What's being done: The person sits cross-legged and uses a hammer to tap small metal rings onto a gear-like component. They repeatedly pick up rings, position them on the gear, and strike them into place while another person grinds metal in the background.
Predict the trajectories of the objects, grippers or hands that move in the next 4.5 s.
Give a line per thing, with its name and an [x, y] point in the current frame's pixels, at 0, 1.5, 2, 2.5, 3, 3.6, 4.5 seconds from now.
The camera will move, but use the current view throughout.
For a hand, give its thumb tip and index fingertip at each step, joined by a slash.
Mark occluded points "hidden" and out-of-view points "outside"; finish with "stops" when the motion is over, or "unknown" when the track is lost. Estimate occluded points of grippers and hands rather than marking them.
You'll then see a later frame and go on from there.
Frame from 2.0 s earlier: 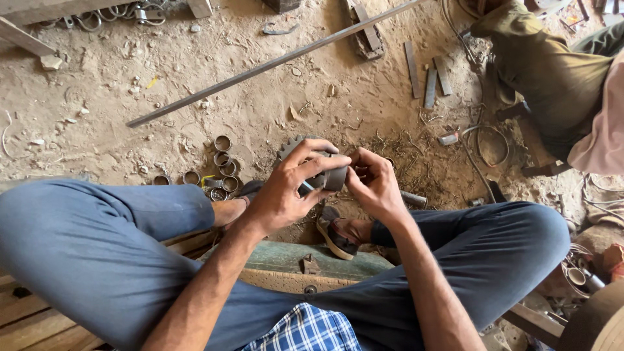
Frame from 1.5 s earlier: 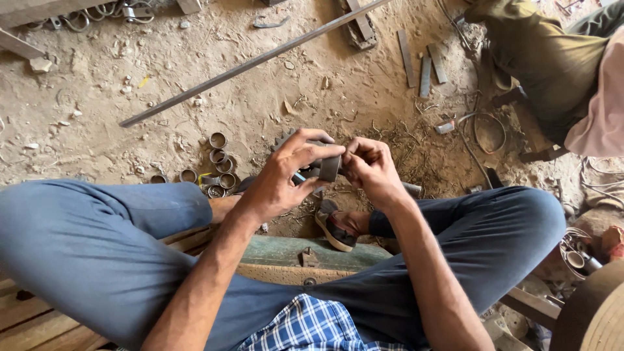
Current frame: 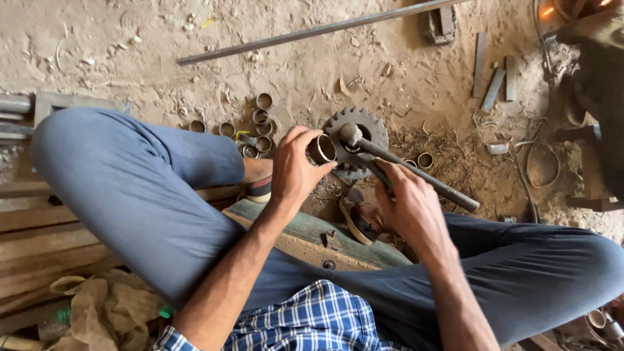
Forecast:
short steel ring: [322, 149] [322, 154] [322, 156] [328, 150] [320, 141] [322, 129] [325, 146]
flat metal hand file: [372, 168] [361, 159] [346, 154] [349, 165] [363, 163] [357, 165] [360, 157]
left hand: [332, 165]/[320, 134] [334, 165]/[320, 142] [338, 168]/[325, 152] [333, 170]/[323, 129] [336, 154]/[317, 128] [323, 150]/[323, 109] [326, 164]/[327, 130]
right hand: [374, 182]/[376, 157] [362, 166]/[365, 163] [355, 164]/[359, 161] [354, 175]/[358, 164] [366, 172]/[369, 162] [362, 182]/[369, 167] [371, 171]/[371, 160]

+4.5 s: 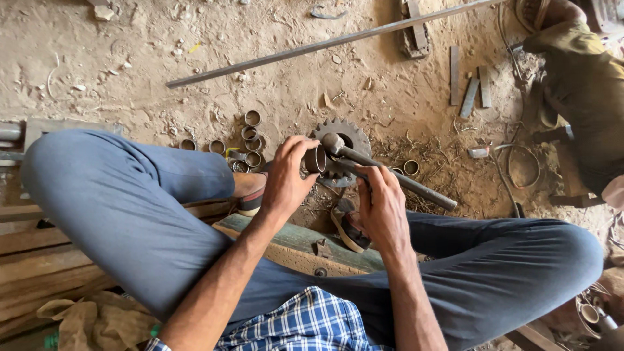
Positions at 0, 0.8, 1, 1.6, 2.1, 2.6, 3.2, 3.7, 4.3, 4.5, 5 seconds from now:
short steel ring: [315, 158] [316, 157] [316, 158] [316, 154] [318, 156] [315, 151] [311, 151] [313, 149] [316, 156] [309, 156] [295, 127]
flat metal hand file: [349, 167] [335, 168] [336, 165] [336, 160] [351, 162] [340, 156] [338, 156] [346, 155] [339, 159] [339, 166] hidden
left hand: [317, 175]/[316, 142] [320, 175]/[315, 144] [321, 177]/[313, 144] [321, 162]/[312, 139] [321, 173]/[313, 141] [321, 166]/[310, 137] [318, 163]/[306, 142] [320, 168]/[312, 133] [323, 169]/[315, 138] [320, 167]/[307, 138] [272, 125]/[290, 99]
right hand: [360, 179]/[360, 169] [341, 182]/[341, 173] [342, 177]/[342, 168] [342, 173]/[341, 168] [352, 176]/[355, 171] [347, 172]/[350, 167] [340, 176]/[344, 170] [351, 172]/[353, 166] [344, 173]/[346, 168] [351, 176]/[351, 169] [292, 267]/[278, 259]

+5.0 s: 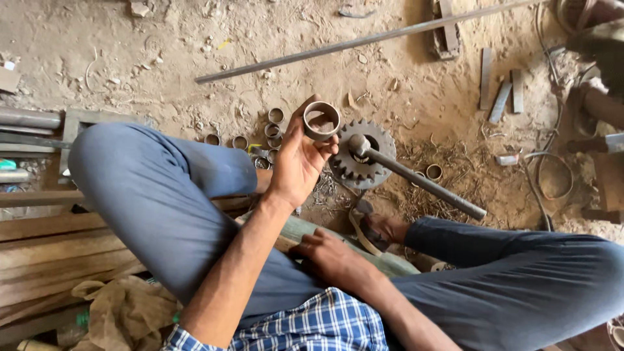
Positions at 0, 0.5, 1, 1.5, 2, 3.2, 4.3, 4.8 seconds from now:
short steel ring: [321, 120] [329, 126] [341, 131] [340, 135] [341, 138] [340, 137] stops
metal-handled hammer: [409, 175] [409, 175] [373, 163] [411, 143] [402, 140] [377, 148] [379, 141] [375, 140]
left hand: [298, 116]/[317, 92] [323, 138]/[328, 106] [355, 147]/[337, 118] [353, 149]/[334, 120] [352, 152]/[336, 122] [354, 151]/[329, 128] stops
right hand: [307, 260]/[295, 251] [309, 243]/[297, 234] [371, 184]/[382, 186] [401, 169]/[403, 186] [394, 167]/[393, 177] [380, 175]/[384, 182] [379, 172]/[391, 166] [373, 170]/[379, 172]

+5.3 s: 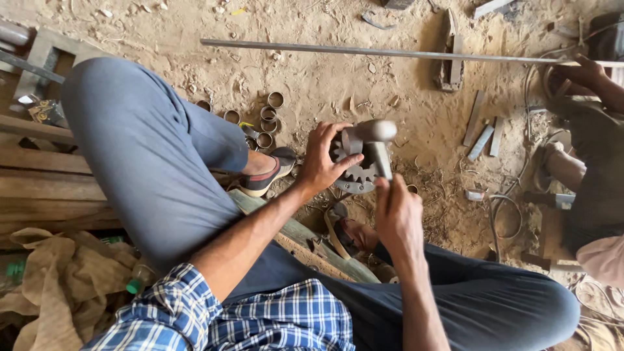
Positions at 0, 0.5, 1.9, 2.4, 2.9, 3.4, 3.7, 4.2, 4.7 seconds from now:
short steel ring: [351, 140] [349, 139] [352, 142] [351, 137] [348, 139] [348, 145] [342, 135] [342, 128] [348, 124]
metal-handled hammer: [380, 157] [381, 162] [408, 158] [395, 154] [389, 153] [380, 156] [378, 145] [389, 148] [421, 172]
left hand: [363, 157]/[348, 123] [362, 158]/[350, 122] [362, 161]/[351, 125] [360, 156]/[351, 123] [361, 157]/[348, 123] [356, 157]/[348, 120] [350, 153]/[346, 119] [350, 144]/[349, 111] [359, 139]/[347, 109]
right hand: [387, 181]/[385, 190] [383, 187]/[385, 193] [403, 181]/[402, 185] [387, 179]/[391, 192] [385, 180]/[392, 183] [381, 181]/[382, 183] [378, 168]/[389, 176] [392, 178]/[397, 186] [410, 191]/[414, 200]

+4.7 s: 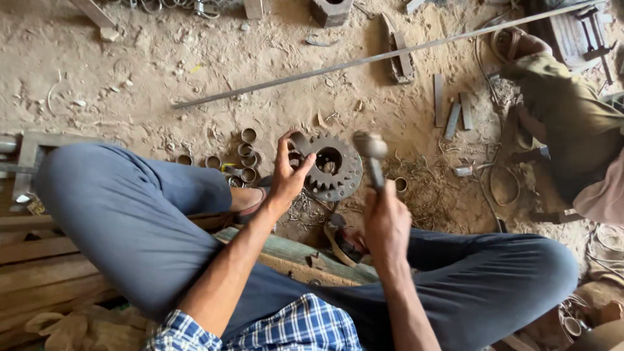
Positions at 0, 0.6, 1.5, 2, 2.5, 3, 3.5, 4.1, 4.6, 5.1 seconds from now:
short steel ring: [299, 144] [302, 153] [292, 135] [313, 138] [303, 132] [302, 149] [304, 153] [311, 158] [309, 159] [297, 151]
metal-handled hammer: [374, 169] [400, 173] [331, 188] [340, 194] [339, 190] [357, 179] [355, 175] [357, 169] [353, 166] [342, 184]
left hand: [314, 155]/[295, 131] [316, 166]/[301, 138] [299, 141]/[300, 135] [323, 145]/[321, 137] [316, 138]/[304, 134] [316, 160]/[294, 132] [316, 164]/[299, 137] [324, 170]/[306, 144] [322, 169]/[305, 144] [313, 160]/[294, 133]
right hand: [369, 190]/[377, 196] [389, 188]/[389, 199] [339, 209]/[347, 213] [341, 215]/[349, 221] [344, 211]/[347, 222] [359, 200]/[355, 217] [356, 194]/[354, 209] [357, 191]/[360, 205] [350, 190]/[351, 200] [347, 207]/[354, 213]

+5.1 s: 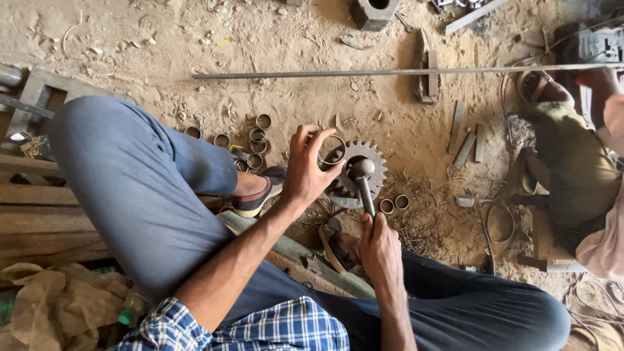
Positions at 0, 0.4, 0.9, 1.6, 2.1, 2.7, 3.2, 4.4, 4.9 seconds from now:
short steel ring: [331, 149] [337, 152] [339, 155] [321, 145] [337, 153] [339, 154] [338, 153] [338, 153] [321, 141]
metal-handled hammer: [366, 192] [380, 186] [367, 175] [365, 191] [377, 187] [398, 171] [400, 168] [372, 165] [361, 178]
left hand: [344, 162]/[332, 130] [349, 168]/[334, 137] [351, 173]/[333, 143] [338, 156]/[320, 126] [344, 167]/[335, 134] [347, 170]/[336, 137] [348, 171]/[334, 136] [344, 171]/[339, 139] [328, 151]/[321, 128]
right hand: [367, 217]/[371, 224] [377, 211]/[371, 222] [369, 201]/[373, 211] [362, 222]/[373, 223] [373, 220]/[374, 226] [381, 206]/[393, 201] [385, 203]/[401, 201] [364, 203]/[371, 204] [361, 209]/[370, 215]

